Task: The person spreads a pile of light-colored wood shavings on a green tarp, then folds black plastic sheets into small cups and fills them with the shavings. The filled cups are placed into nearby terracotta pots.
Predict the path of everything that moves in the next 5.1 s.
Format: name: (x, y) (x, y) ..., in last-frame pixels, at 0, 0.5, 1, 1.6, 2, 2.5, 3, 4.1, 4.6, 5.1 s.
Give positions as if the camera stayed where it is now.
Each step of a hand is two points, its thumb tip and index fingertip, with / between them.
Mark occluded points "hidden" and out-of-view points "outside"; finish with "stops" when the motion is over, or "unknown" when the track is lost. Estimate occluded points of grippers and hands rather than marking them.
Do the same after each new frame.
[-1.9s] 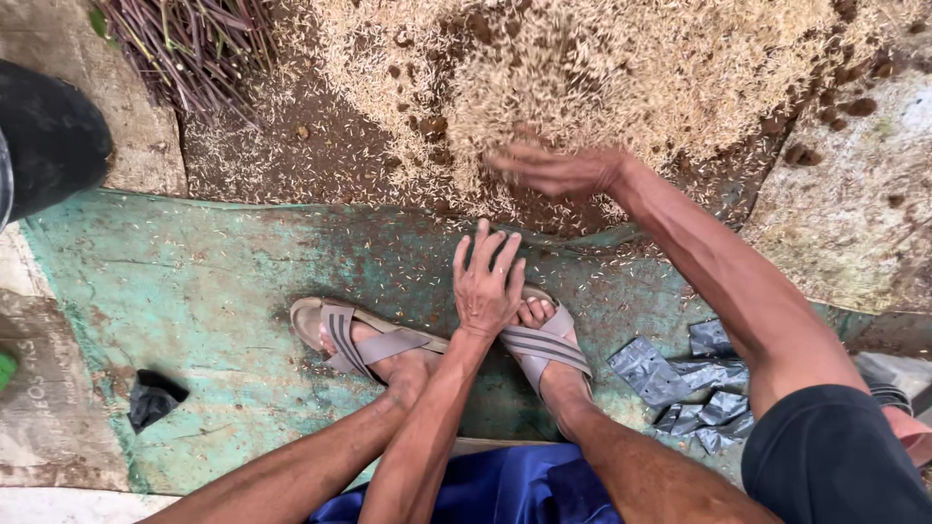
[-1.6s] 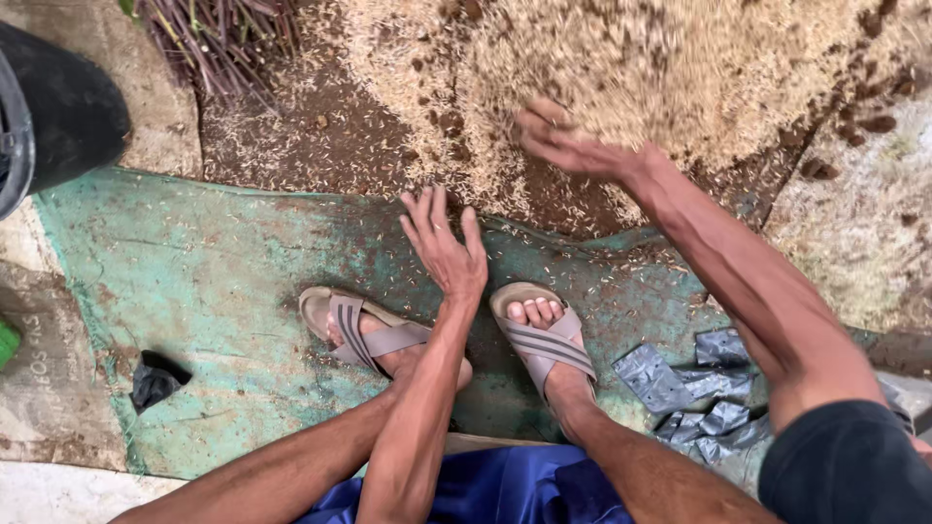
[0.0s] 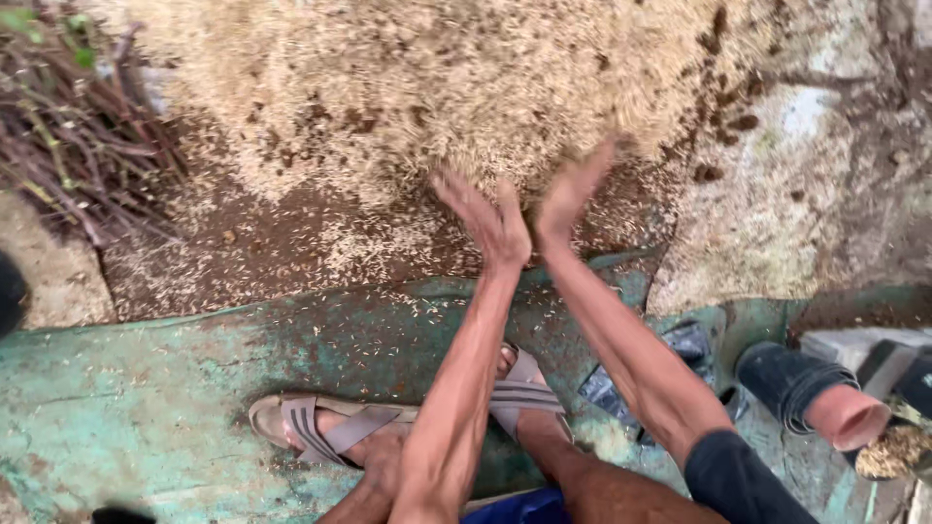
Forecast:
pile of light-colored shavings: (466, 87) (448, 47) (446, 38) (456, 36) (430, 29) (435, 33) (431, 14) (468, 46) (468, 38) (468, 59)
left hand: (501, 186)/(438, 167) (351, 138)/(289, 128) (374, 152)/(312, 128) (365, 162)/(316, 132) (383, 151)/(333, 130) (388, 162)/(330, 134) (379, 160)/(326, 127) (442, 97)/(426, 136) (344, 173)/(334, 160) (304, 77)/(256, 79)
right hand: (574, 171)/(615, 141) (729, 91)/(748, 76) (652, 4)/outside (430, 47)/(417, 29) outside outside (420, 60)/outside (607, 27)/(593, 26) (661, 36)/(676, 22) (727, 13)/(701, 59)

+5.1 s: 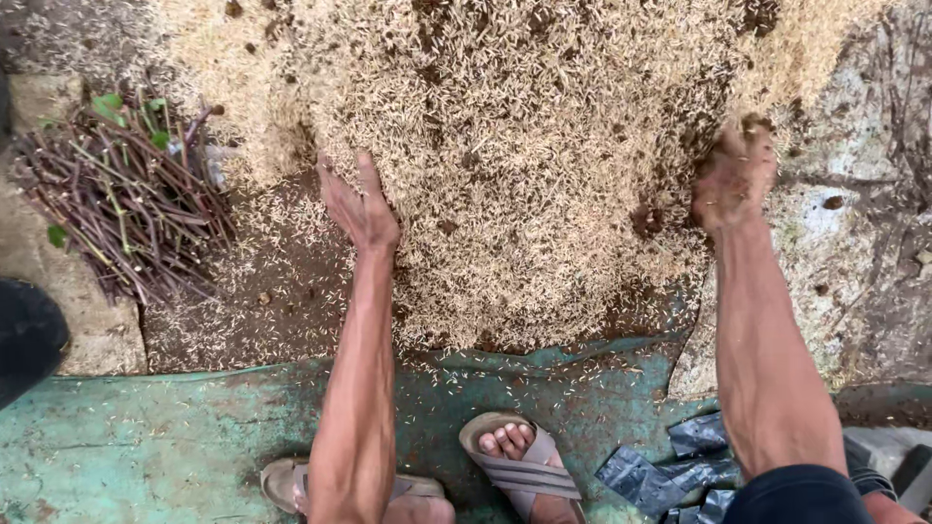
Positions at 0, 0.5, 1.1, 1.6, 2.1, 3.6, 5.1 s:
left hand: (361, 158)/(315, 154) (398, 146)/(412, 167) (432, 103)/(429, 96) (421, 137)/(356, 103) (430, 103)/(421, 100) (458, 155)/(423, 125) (539, 193)/(514, 135)
right hand: (756, 117)/(729, 152) (612, 105)/(599, 112) (620, 73)/(620, 63) (718, 76)/(718, 72) (623, 46)/(620, 57) outside (569, 112)/(555, 108)

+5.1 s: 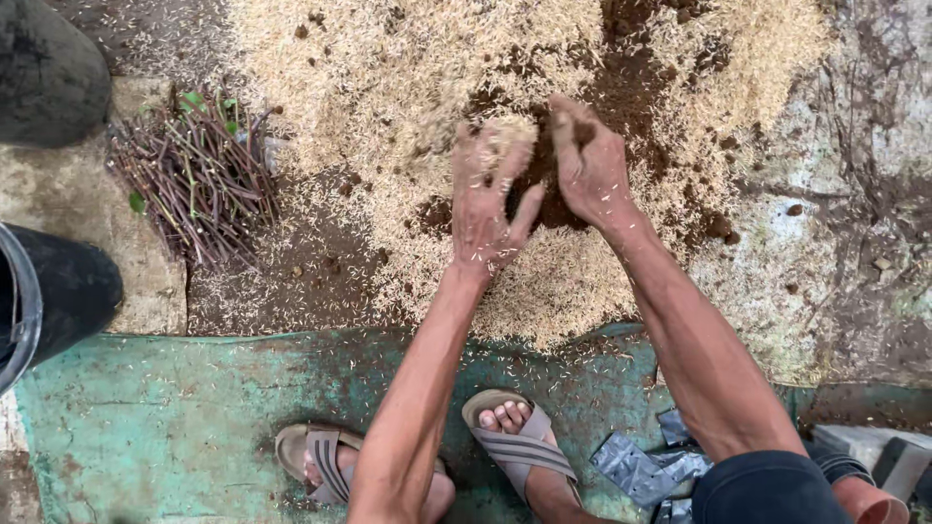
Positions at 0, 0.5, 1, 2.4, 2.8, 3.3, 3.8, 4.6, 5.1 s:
pile of light-colored shavings: (517, 138) (503, 149) (506, 157) (528, 153) (540, 155) (536, 157) (539, 163) stops
left hand: (539, 189)/(520, 137) (481, 213)/(450, 166) (489, 233)/(424, 253) (410, 224)/(376, 208) (460, 215)/(437, 189) (401, 245)/(396, 217) (417, 285)/(397, 261) (539, 290)/(458, 270) (571, 202)/(498, 197)
right hand: (565, 127)/(554, 124) (683, 193)/(705, 155) (661, 196)/(672, 186) (522, 77)/(514, 69) (558, 68)/(543, 48) (487, 153)/(492, 90) (481, 226)/(447, 209) (539, 278)/(578, 233) (559, 201)/(627, 147)

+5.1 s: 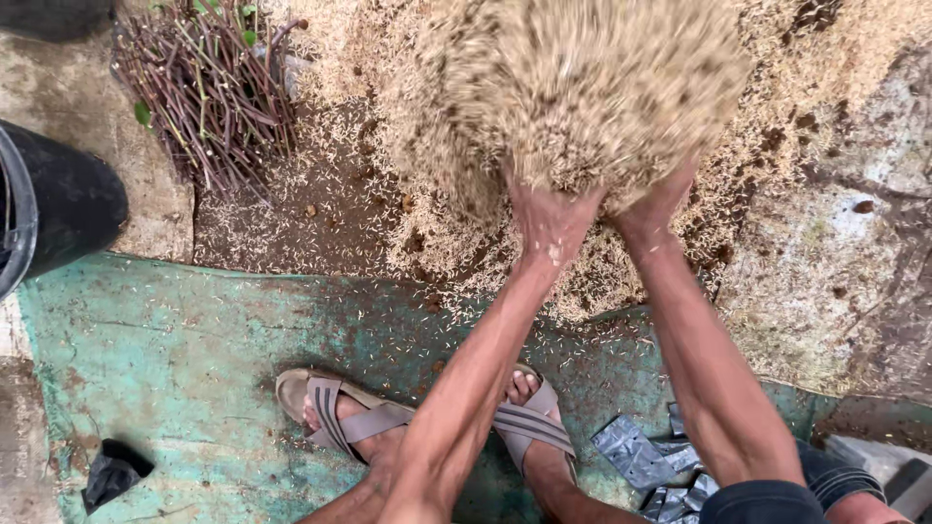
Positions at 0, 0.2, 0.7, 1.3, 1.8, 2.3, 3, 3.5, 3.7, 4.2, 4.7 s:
pile of light-colored shavings: (582, 124) (586, 112) (561, 122) (561, 120) (573, 145) (561, 171) (565, 176) (572, 190) (576, 184) (582, 174) (581, 190)
left hand: (617, 168)/(535, 154) (573, 106)/(540, 135) (444, 160)/(397, 134) (537, 136)/(542, 113) (526, 135)/(518, 102) (543, 231)/(514, 194) (502, 242)/(523, 235) (477, 347)/(512, 332) (481, 208)/(514, 194) (455, 257)/(464, 237) (514, 309)/(524, 298)
right hand: (599, 167)/(689, 113) (700, 98)/(735, 17) (713, 187)/(722, 167) (623, 121)/(617, 114) (746, 133)/(745, 124) (650, 249)/(668, 213) (587, 268)/(605, 267) (535, 348)/(503, 323) (568, 243)/(563, 235) (506, 276)/(500, 256) (595, 310)/(587, 294)

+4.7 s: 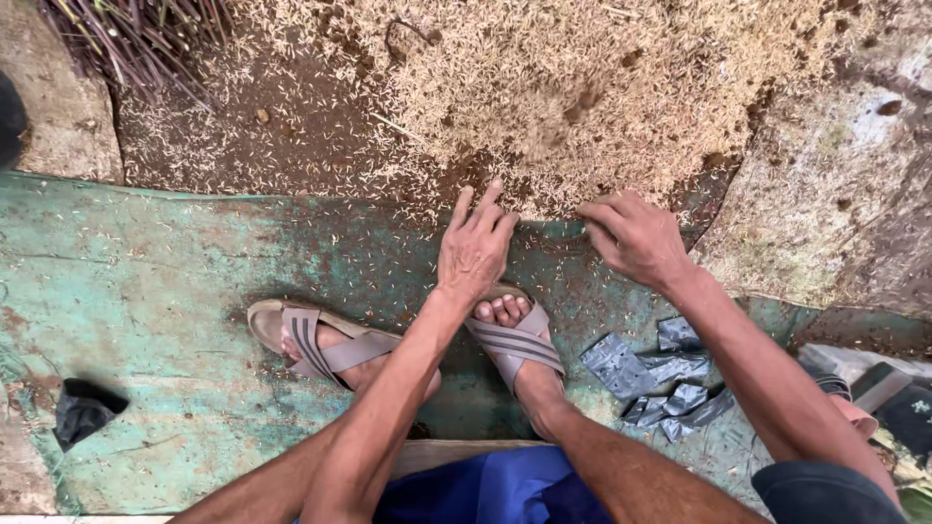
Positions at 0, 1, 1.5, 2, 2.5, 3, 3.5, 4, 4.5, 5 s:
pile of light-colored shavings: (582, 87) (579, 80) (575, 57) (554, 58) (570, 42) (585, 29) (589, 57) stops
left hand: (503, 229)/(513, 216) (456, 236)/(446, 242) (497, 182)/(442, 144) (553, 218)/(555, 190) (522, 253)/(517, 240) (506, 240)/(505, 229) (508, 233)/(510, 221) (488, 243)/(494, 221) (452, 135)/(451, 125) (414, 173)/(460, 148)
right hand: (590, 228)/(582, 211) (472, 188)/(454, 190) (622, 48)/(613, 46) (601, 192)/(606, 167) (566, 232)/(545, 210) outside (558, 238)/(557, 230) (557, 239)/(556, 230) (559, 237)/(558, 228) (551, 225)/(552, 220)

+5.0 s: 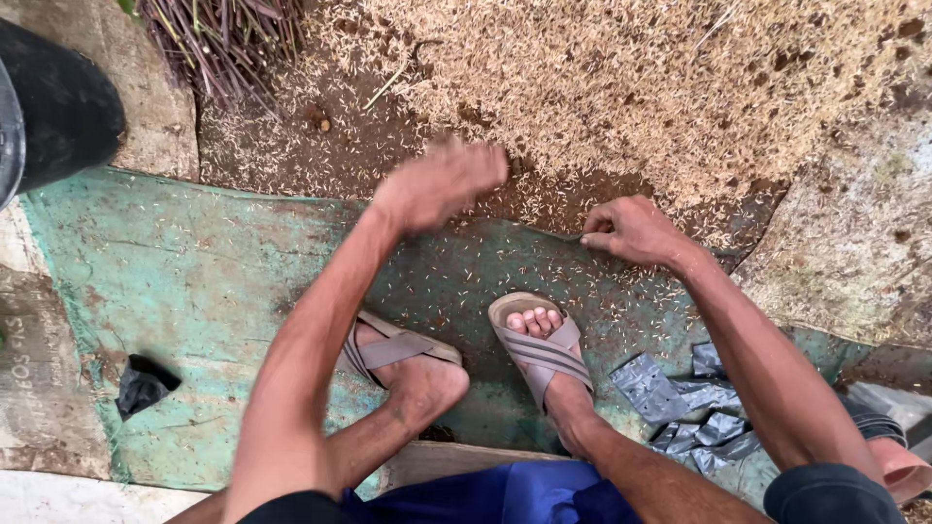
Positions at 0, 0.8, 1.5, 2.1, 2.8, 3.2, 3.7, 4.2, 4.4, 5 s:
green tarp: (422, 320) (429, 323) (426, 322) (459, 317) stops
dirty white sack sheet: (859, 240) (859, 240) (859, 240) (859, 240) outside outside outside outside outside outside
left hand: (457, 185)/(503, 163) (474, 238)/(470, 220) (539, 256)/(544, 236) (603, 241)/(600, 236) (603, 237)/(606, 232) (688, 308)/(707, 258) (692, 302)/(719, 248) stops
right hand: (588, 242)/(589, 237) (602, 258)/(618, 247) (685, 266)/(686, 246) (723, 281)/(731, 260) (771, 264)/(786, 265) (779, 265)/(796, 265) (788, 284)/(811, 273) (724, 294)/(745, 264) (713, 295)/(737, 265) (734, 245)/(741, 253)

